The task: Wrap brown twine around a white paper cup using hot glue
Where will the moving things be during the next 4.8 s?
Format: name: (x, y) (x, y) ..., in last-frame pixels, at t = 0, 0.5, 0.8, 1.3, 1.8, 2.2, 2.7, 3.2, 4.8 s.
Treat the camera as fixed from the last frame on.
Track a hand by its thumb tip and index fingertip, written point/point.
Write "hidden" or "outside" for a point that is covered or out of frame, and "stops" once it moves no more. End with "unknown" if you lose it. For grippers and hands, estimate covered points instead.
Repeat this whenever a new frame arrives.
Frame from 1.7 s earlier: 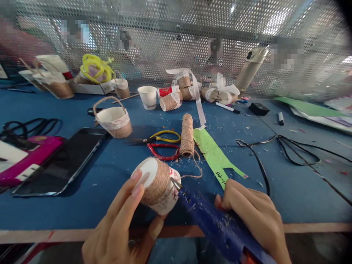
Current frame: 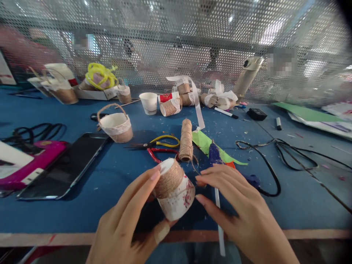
twine-wrapped paper cup: (173, 188) (174, 188) (174, 189) (175, 191) (177, 195) (175, 197) (177, 199) (175, 194) (164, 186)
blue hot glue gun: (218, 159) (218, 159) (218, 159) (218, 159) (218, 159) (218, 159) (218, 159) (221, 167) (232, 225)
brown twine strand: (195, 169) (201, 183) (200, 178) (195, 175) (195, 173) (192, 174) (198, 188) (192, 179) (192, 179)
left hand: (163, 211)/(157, 173) (165, 210)/(159, 177) (166, 212)/(160, 179) (161, 214)/(162, 186) (162, 220)/(165, 191) (170, 220)/(157, 177) (177, 220)/(165, 173) (173, 212)/(165, 172) (159, 206)/(150, 176)
right hand: (202, 196)/(197, 185) (211, 186)/(209, 191) (211, 179)/(209, 185) (205, 178)/(200, 182) (201, 178)/(197, 184) (199, 185)/(195, 191) (209, 189)/(204, 187) (231, 175)/(223, 161) (222, 214)/(239, 221)

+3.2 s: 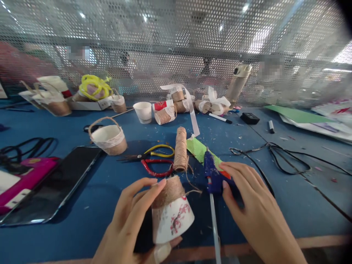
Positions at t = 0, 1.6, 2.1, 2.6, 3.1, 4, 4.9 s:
twine-wrapped paper cup: (171, 208) (159, 201) (159, 202) (160, 202) (159, 208) (158, 208) (155, 209)
blue hot glue gun: (216, 176) (229, 242) (229, 243) (229, 245) (227, 245) (223, 248) (225, 244)
left hand: (169, 228)/(160, 186) (155, 223)/(144, 192) (154, 224)/(144, 195) (154, 225)/(141, 193) (161, 231)/(145, 187) (160, 235)/(140, 191) (151, 233)/(136, 189)
right hand: (227, 184)/(219, 170) (219, 228)/(236, 235) (233, 213)/(243, 239) (229, 214)/(239, 238) (229, 209)/(240, 237) (227, 213)/(240, 243) (229, 213)/(240, 240)

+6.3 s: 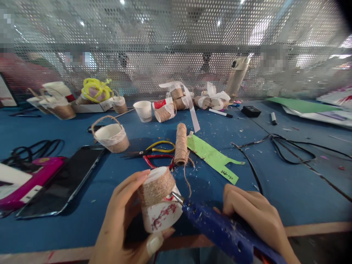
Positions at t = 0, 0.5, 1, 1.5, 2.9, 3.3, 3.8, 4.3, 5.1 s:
blue hot glue gun: (224, 232) (225, 231) (226, 225) (226, 228) (223, 233) stops
right hand: (222, 200)/(236, 225) (223, 200)/(234, 226) (229, 206)/(238, 223) (226, 198)/(234, 223) (221, 200)/(230, 224) (222, 200)/(230, 225) (223, 200)/(230, 223) (219, 201)/(226, 223) (223, 198)/(230, 225)

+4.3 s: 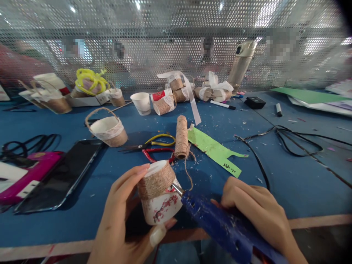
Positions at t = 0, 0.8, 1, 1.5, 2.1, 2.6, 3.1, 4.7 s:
right hand: (221, 195)/(228, 216) (225, 192)/(232, 219) (226, 192)/(232, 217) (223, 197)/(231, 219) (224, 203)/(232, 222) (220, 203)/(228, 221) (222, 203)/(227, 221) (225, 203)/(239, 226)

